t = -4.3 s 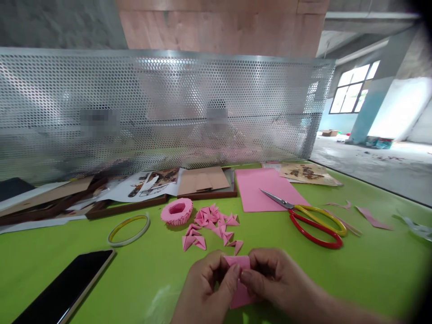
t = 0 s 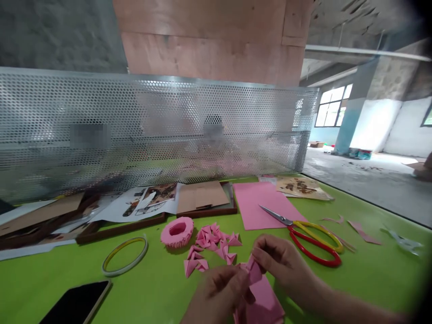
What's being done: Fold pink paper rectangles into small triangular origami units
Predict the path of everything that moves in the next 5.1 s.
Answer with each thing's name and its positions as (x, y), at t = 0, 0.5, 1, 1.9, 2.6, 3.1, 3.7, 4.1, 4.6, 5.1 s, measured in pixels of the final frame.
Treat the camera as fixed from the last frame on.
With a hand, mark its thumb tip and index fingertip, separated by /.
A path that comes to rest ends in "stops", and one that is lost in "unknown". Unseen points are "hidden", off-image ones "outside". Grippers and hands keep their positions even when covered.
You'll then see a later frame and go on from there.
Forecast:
pink paper origami unit: (251, 268) (240, 264) (239, 267) (234, 278) (231, 280) (231, 280) stops
left hand: (250, 269)/(251, 300) (242, 270)/(244, 294) (243, 273)/(246, 282) (246, 272)/(244, 290) (246, 277)/(243, 297) (247, 277)/(243, 293) (250, 278)/(242, 293) (249, 275)/(243, 289) (246, 273)/(242, 288) (240, 274)/(248, 286)
right hand: (250, 251)/(257, 266) (238, 263)/(242, 273) (237, 265)/(245, 277) (246, 279)/(236, 282) (247, 278)/(235, 279) (250, 283)/(237, 280) (253, 284)/(237, 281) (252, 285)/(238, 282) (249, 289)/(237, 283) (241, 270)/(242, 278)

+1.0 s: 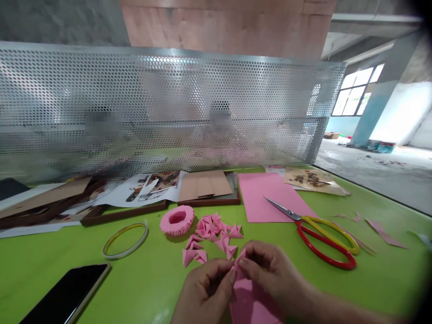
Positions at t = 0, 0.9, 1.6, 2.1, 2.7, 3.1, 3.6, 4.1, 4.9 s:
pink paper origami unit: (238, 264) (231, 276) (228, 279) (228, 278) (227, 276) (227, 277) (227, 276) (229, 273) (231, 276)
left hand: (242, 271)/(245, 281) (245, 271)/(243, 290) (245, 277)/(240, 297) (246, 278)/(241, 293) (249, 281)/(240, 294) (248, 277)/(241, 290) (245, 272)/(240, 287) (239, 272)/(247, 285) (239, 273)/(246, 294)
right hand: (235, 263)/(245, 276) (245, 278)/(234, 282) (246, 279)/(232, 279) (249, 283)/(235, 279) (253, 285)/(234, 281) (252, 286)/(236, 281) (248, 289)/(234, 282) (240, 269)/(241, 275) (245, 268)/(236, 280)

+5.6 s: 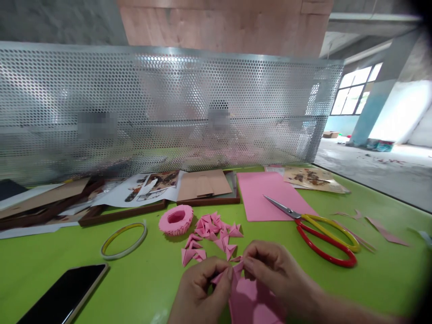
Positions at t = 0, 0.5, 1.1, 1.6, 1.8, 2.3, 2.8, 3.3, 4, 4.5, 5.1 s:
pink paper origami unit: (231, 272) (235, 265) (241, 262) (240, 265) (239, 265) (240, 268) (240, 258) (237, 262) (236, 277) (231, 271) (234, 268)
left hand: (233, 270)/(239, 291) (235, 263)/(241, 276) (240, 272)/(242, 278) (238, 271)/(239, 278) (236, 270)/(239, 278) (250, 273)/(243, 285) (242, 268)/(240, 289) (238, 271)/(236, 288) (242, 269)/(239, 295) (237, 271)/(239, 281) (241, 267)/(242, 288)
right hand: (240, 263)/(246, 277) (240, 259)/(244, 264) (239, 267)/(244, 271) (238, 268)/(245, 274) (237, 269)/(243, 274) (234, 275)/(242, 279) (237, 256)/(244, 263) (239, 261)/(242, 271) (242, 279)/(232, 277) (256, 273)/(227, 269) (243, 270)/(230, 270)

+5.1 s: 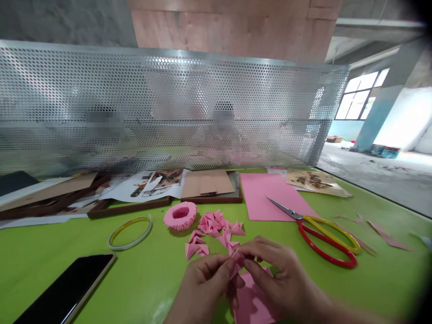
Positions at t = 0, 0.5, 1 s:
left hand: (244, 260)/(244, 280) (244, 261)/(234, 288) (237, 262)/(238, 277)
right hand: (245, 263)/(233, 262) (244, 267)/(233, 266) (256, 271)/(234, 262)

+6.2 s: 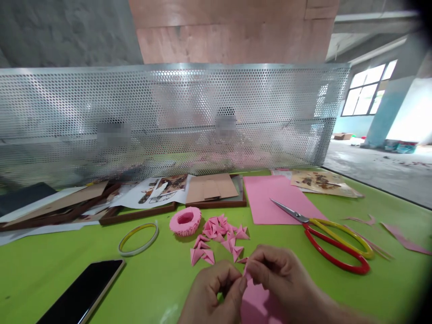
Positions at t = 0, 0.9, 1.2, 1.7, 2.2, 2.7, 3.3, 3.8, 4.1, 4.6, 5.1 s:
pink paper origami unit: (246, 274) (248, 257) (254, 270) (220, 250) (223, 256) (223, 256) (223, 256) (223, 256) hidden hidden hidden
pink paper rectangle: (261, 304) (261, 304) (261, 304) (261, 304) (261, 308) (260, 292) (259, 295) (275, 246) (256, 237) (243, 248) (249, 257)
left hand: (246, 275)/(241, 301) (230, 243)/(226, 264) (238, 255)/(232, 277) (212, 245)/(213, 258) (219, 261)/(224, 258) outside/(253, 313) outside/(251, 321) (237, 293)/(239, 261) (241, 249)/(250, 271) (234, 247)/(242, 267) (250, 262)/(256, 264)
right hand: (245, 263)/(251, 284) (251, 243)/(250, 263) (244, 258)/(246, 277) (253, 241)/(251, 258) outside/(251, 293) (267, 317)/(267, 316) outside (276, 231)/(275, 242) (265, 242)/(262, 244) (264, 238)/(261, 219) (256, 255)/(255, 253)

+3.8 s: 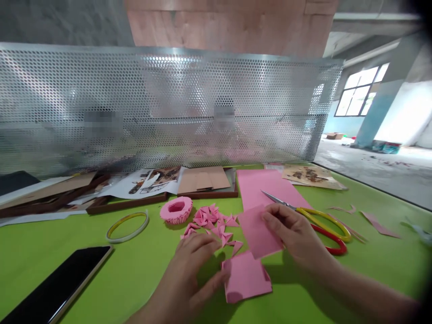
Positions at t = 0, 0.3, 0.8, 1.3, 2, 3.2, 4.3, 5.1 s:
pink paper rectangle: (261, 230) (243, 221) (231, 234) (235, 242) (240, 246) (237, 232) (236, 247) (239, 245)
left hand: (222, 273)/(226, 245) (227, 232)/(235, 252) (221, 232)/(228, 249) (235, 244)/(241, 246) (236, 247)/(239, 245) (233, 244)/(238, 238) (235, 243)/(236, 260) (247, 254)/(241, 264)
right hand: (261, 215)/(260, 226) (250, 225)/(247, 227) (250, 223)/(249, 207) (241, 238)/(241, 237) (256, 237)/(252, 240) (250, 228)/(240, 236) (243, 234)/(248, 260) (238, 252)/(247, 264)

